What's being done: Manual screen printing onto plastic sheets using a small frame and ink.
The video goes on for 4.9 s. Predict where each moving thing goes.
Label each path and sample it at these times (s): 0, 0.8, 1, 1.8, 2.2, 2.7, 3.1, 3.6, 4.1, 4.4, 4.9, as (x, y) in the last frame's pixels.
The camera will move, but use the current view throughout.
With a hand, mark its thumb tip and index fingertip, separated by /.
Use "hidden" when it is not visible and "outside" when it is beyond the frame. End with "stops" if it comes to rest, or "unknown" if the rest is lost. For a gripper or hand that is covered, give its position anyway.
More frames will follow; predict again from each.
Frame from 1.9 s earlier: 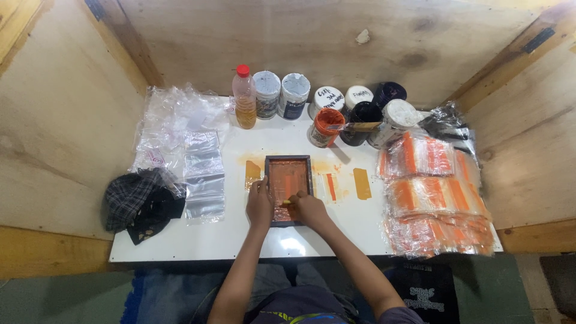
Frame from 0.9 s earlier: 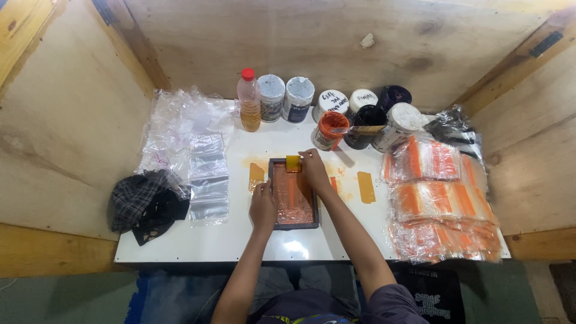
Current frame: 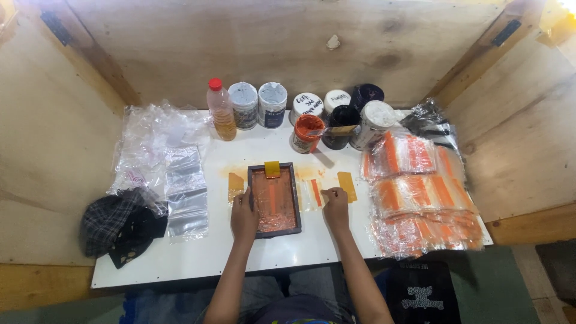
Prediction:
dark screen printing frame with orange ink: (274, 199) (273, 198) (272, 197) (245, 199) (224, 203) (248, 202) (250, 202) stops
left hand: (255, 204)/(248, 189) (254, 201)/(247, 196) (252, 200)/(246, 196) (227, 206)/(219, 203) (204, 212)/(196, 208) (228, 205)/(220, 201) (228, 204)/(221, 200) stops

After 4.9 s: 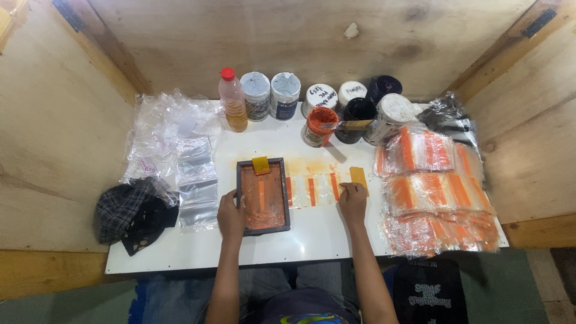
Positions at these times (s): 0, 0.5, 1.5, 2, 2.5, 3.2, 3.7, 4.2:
small yellow squeegee: (261, 165) (261, 165) (247, 217) (237, 190) (235, 199) (244, 181) (226, 196) (233, 231)
right hand: (347, 191)/(341, 185) (287, 168)/(279, 158) (262, 221)/(260, 212) (263, 186)/(261, 180) (264, 200)/(259, 193) (267, 176)/(264, 174) (250, 196)/(249, 191) (264, 225)/(263, 221)

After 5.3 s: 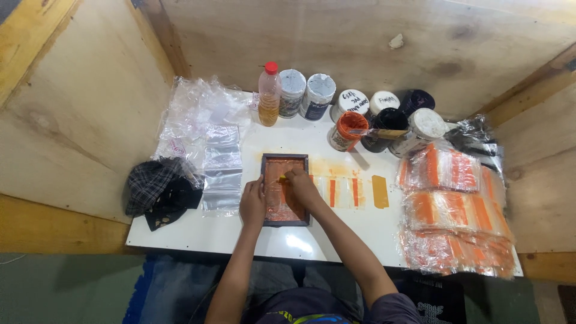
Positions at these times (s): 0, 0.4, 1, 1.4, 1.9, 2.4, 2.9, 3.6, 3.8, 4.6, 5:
small yellow squeegee: (284, 178) (285, 168) (283, 202) (285, 186) (282, 171) (283, 200) (291, 168) (291, 190) (289, 166) (284, 204) (288, 172)
right hand: (284, 181)/(285, 179) (286, 173)/(285, 170) (286, 209)/(284, 201) (286, 198)/(283, 188) (283, 175)/(280, 171) (280, 206)/(280, 200) (293, 171)/(292, 168) (292, 203)/(289, 192) (294, 172)/(290, 165) (289, 209)/(285, 203) (289, 182)/(286, 174)

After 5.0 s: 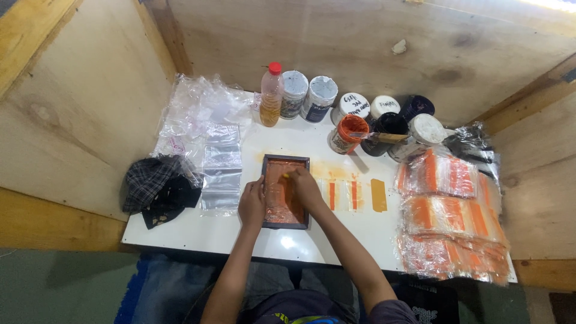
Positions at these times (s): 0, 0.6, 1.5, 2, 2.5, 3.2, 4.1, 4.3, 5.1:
small yellow squeegee: (288, 175) (277, 202) (286, 167) (285, 206) (287, 181) (281, 186) (293, 167) (292, 180) (293, 177)
right hand: (290, 185)/(286, 177) (276, 205)/(276, 201) (286, 170)/(287, 167) (289, 212)/(285, 205) (292, 184)/(289, 177) (282, 192)/(278, 187) (293, 171)/(293, 167) (293, 183)/(292, 180) (297, 185)/(294, 177)

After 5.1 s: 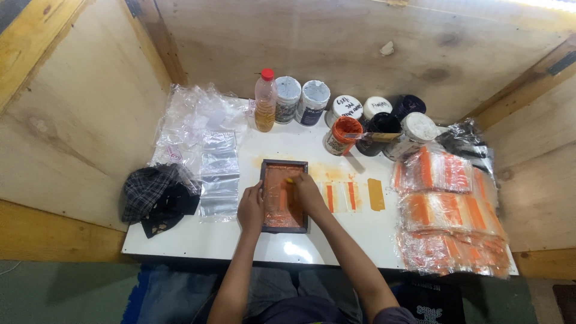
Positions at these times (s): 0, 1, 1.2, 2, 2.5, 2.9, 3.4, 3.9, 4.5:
small yellow squeegee: (291, 180) (283, 206) (287, 173) (285, 212) (284, 174) (279, 193) (284, 211) (289, 176) (285, 213)
right hand: (295, 188)/(291, 180) (283, 215)/(281, 206) (293, 179)/(289, 171) (288, 218)/(286, 213) (284, 181)/(283, 173) (283, 201)/(278, 195) (284, 221)/(282, 215) (292, 181)/(291, 177) (285, 218)/(285, 214)

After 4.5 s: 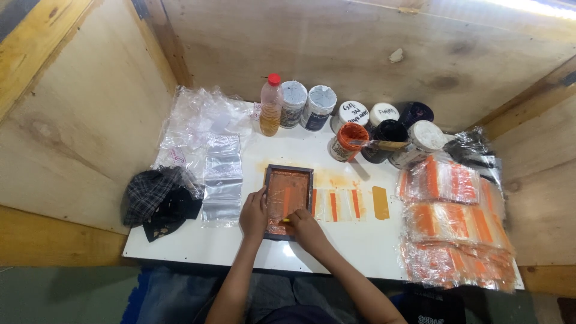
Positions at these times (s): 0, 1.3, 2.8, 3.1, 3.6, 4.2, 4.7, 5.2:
small yellow squeegee: (287, 220) (281, 217) (291, 181) (283, 185) (281, 224) (289, 171) stops
right hand: (287, 225)/(287, 221) (287, 226)/(284, 216) (288, 191)/(290, 182) (285, 193)/(283, 185) (287, 228)/(283, 225) (291, 175)/(291, 165) (329, 183)/(327, 175) (362, 200)/(361, 194)

